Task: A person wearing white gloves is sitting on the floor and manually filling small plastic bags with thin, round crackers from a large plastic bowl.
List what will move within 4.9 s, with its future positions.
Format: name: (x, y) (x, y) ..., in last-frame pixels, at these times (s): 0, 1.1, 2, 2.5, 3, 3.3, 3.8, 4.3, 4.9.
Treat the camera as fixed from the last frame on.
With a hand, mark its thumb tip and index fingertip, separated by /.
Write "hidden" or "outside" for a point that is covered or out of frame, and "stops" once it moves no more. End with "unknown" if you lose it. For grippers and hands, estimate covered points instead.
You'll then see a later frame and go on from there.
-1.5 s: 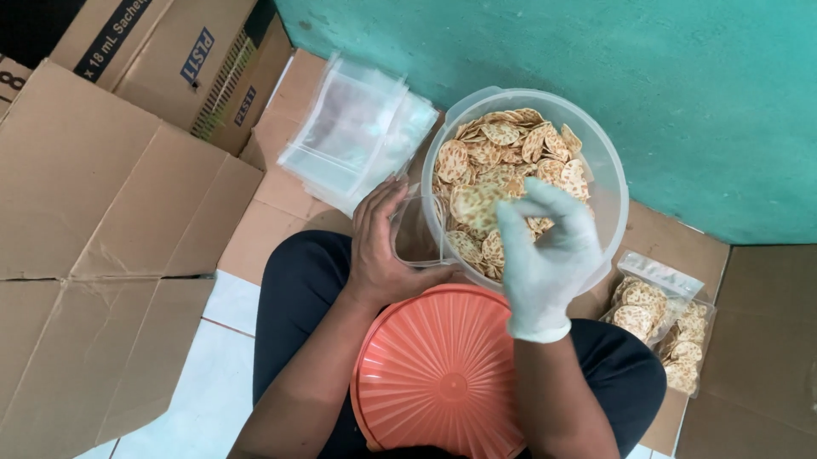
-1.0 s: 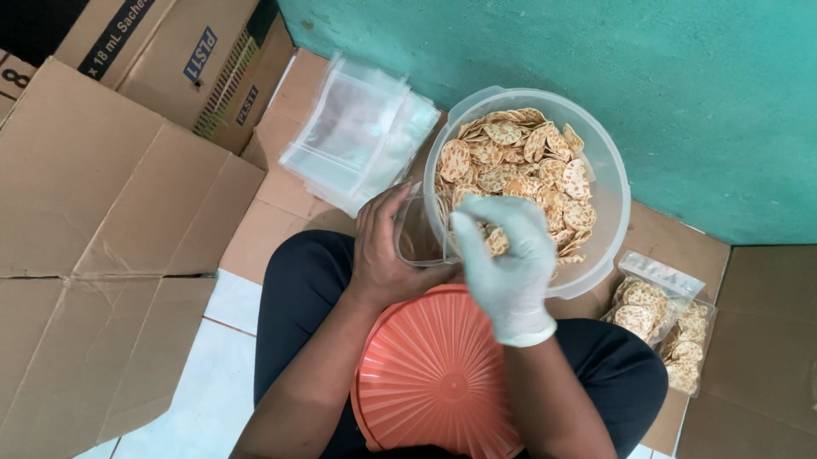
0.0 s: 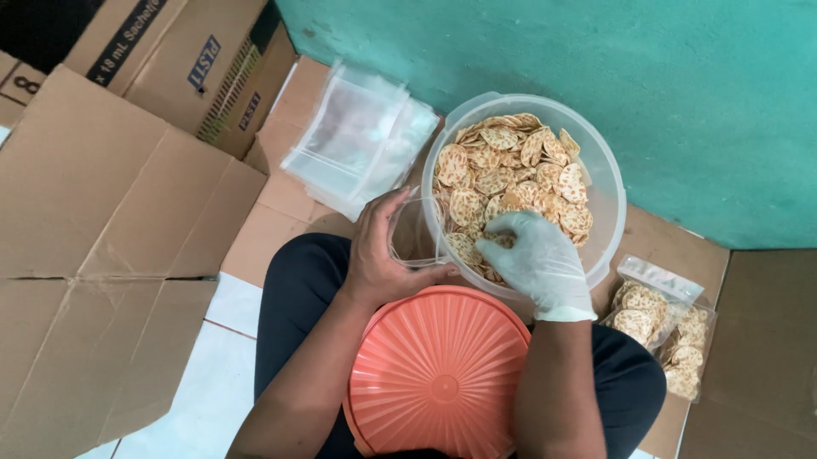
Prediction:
thin round cracker: (495, 238) (432, 216) hidden hidden hidden hidden hidden hidden hidden
thin round cracker: hidden hidden hidden (471, 200) (480, 177) (477, 199) (431, 219) hidden hidden
left hand: (460, 271)/(407, 190) (459, 261)/(394, 182) (464, 269)/(391, 187) (453, 257)/(411, 208) (451, 255)/(394, 205) (462, 272)/(400, 196) (461, 265)/(388, 181) (465, 276)/(401, 186) (470, 276)/(401, 187)
right hand: (480, 249)/(488, 235) (416, 227)/(434, 204) (453, 230)/(465, 182) (463, 225)/(472, 184) (474, 184)/(485, 152) (470, 209)/(504, 163) (423, 232)/(444, 187) (464, 220)/(468, 204) (467, 230)/(465, 224)

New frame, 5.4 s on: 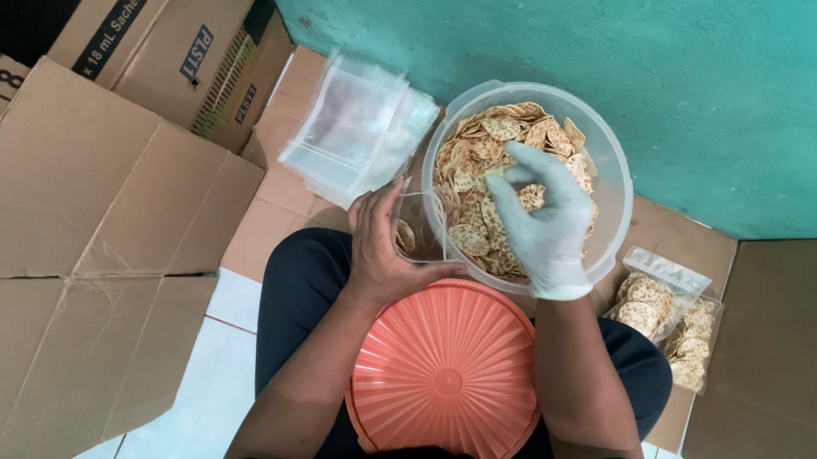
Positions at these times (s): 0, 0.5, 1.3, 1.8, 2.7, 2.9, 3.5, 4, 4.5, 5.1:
thin round cracker: (492, 179) (431, 222) hidden hidden hidden hidden hidden hidden hidden hidden
thin round cracker: hidden hidden hidden hidden (479, 192) (450, 208) hidden hidden hidden hidden
thin round cracker: hidden hidden hidden hidden hidden hidden (491, 214) (486, 193) hidden hidden
right hand: (488, 179)/(507, 145) (431, 228)/(444, 191) (465, 216)/(454, 191) (477, 195)/(469, 178) (477, 205)/(499, 177) (441, 226)/(457, 197) (487, 231)/(488, 213) (474, 207)/(489, 171) (484, 198)/(499, 176) (478, 218)/(474, 207)

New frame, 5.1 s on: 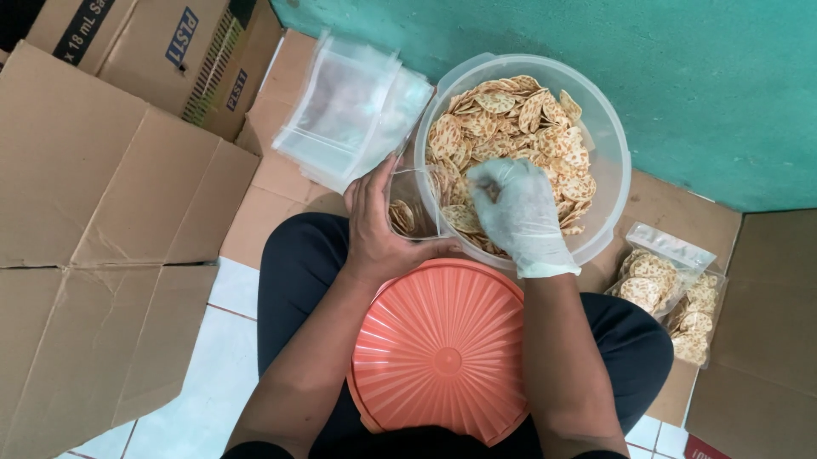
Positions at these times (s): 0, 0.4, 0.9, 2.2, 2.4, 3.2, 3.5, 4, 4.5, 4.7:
thin round cracker: hidden (470, 165) (447, 174) hidden hidden hidden hidden hidden hidden hidden
thin round cracker: hidden hidden hidden hidden hidden hidden hidden (483, 154) (442, 186) (421, 200)
left hand: (465, 249)/(392, 157) (460, 245)/(398, 159) (461, 243)/(395, 155) (459, 240)/(398, 170) (460, 245)/(392, 163) (458, 241)/(396, 164) (459, 232)/(401, 170) (460, 242)/(390, 164) stops
right hand: (474, 194)/(469, 182) (469, 176)/(495, 154) (453, 189)/(458, 167) (496, 167)/(514, 142) (494, 170)/(525, 147) (465, 206)/(473, 174) (477, 186)/(472, 174) (497, 167)/(505, 142) (456, 200)/(474, 171) (435, 214)/(446, 184)

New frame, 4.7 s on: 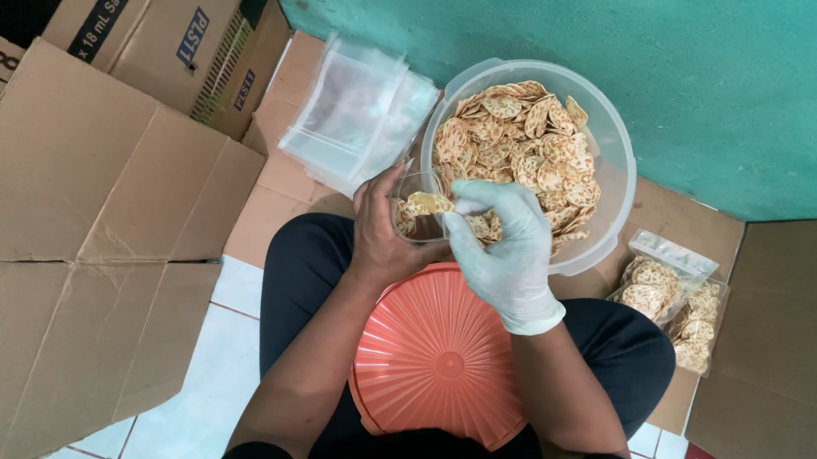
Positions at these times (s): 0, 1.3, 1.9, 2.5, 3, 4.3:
thin round cracker: hidden hidden hidden (481, 173) (425, 209) hidden
right hand: (442, 217)/(453, 188) (476, 201)/(473, 195) (493, 190)/(483, 185) (488, 174)/(491, 155) (420, 217)/(440, 183) (507, 172)/(517, 150)

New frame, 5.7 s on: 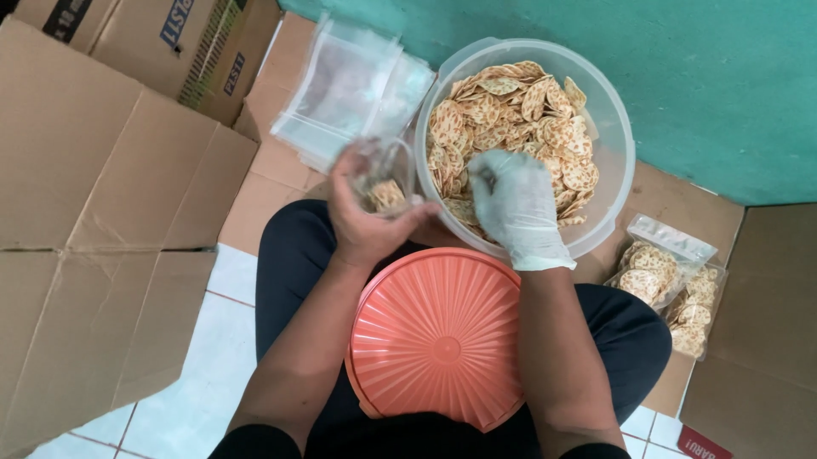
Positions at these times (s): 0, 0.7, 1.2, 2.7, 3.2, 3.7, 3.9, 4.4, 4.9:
small clear plastic bag: (386, 179) (407, 192) (413, 191) (398, 183) (401, 195) (414, 193) stops
thin round cracker: hidden (486, 137) (430, 186) hidden hidden hidden hidden hidden hidden
thin round cracker: hidden hidden hidden hidden (487, 157) (434, 194) (414, 204) hidden hidden
left hand: (445, 195)/(363, 136) (455, 234)/(388, 149) (459, 231)/(393, 146) (445, 206)/(378, 145) (447, 205)/(395, 170) (463, 230)/(390, 149) (463, 229)/(390, 146) (464, 232)/(397, 146) (464, 231)/(397, 147)
right hand: (473, 182)/(467, 175) (489, 149)/(497, 127) (436, 198)/(453, 166) (482, 198)/(474, 182) (503, 155)/(505, 133) (440, 196)/(454, 175) (439, 192)/(446, 172) (473, 197)/(471, 166) (499, 155)/(505, 127)

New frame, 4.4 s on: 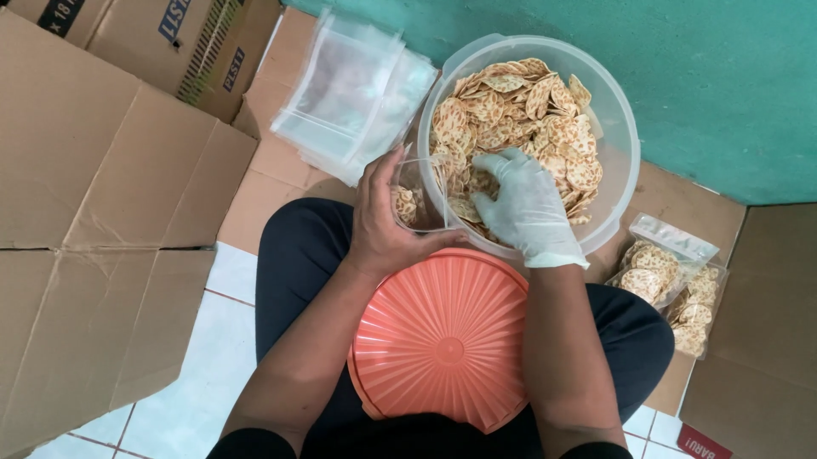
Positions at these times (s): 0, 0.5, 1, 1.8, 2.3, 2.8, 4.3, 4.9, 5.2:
thin round cracker: hidden hidden (489, 157) (446, 186) (411, 198) (406, 201) stops
left hand: (468, 236)/(401, 148) (469, 235)/(401, 149) (468, 237)/(400, 149) (464, 230)/(398, 147) (450, 211)/(401, 141) (470, 241)/(397, 145) (459, 224)/(391, 161) (464, 227)/(401, 157) (464, 228)/(398, 156)
right hand: (476, 200)/(474, 168) (503, 157)/(510, 129) (488, 163)/(492, 137) (454, 194)/(461, 173) (399, 224)/(405, 185) (482, 173)/(493, 147) (480, 197)/(469, 187) (474, 180)/(481, 187) (473, 205)/(478, 190)

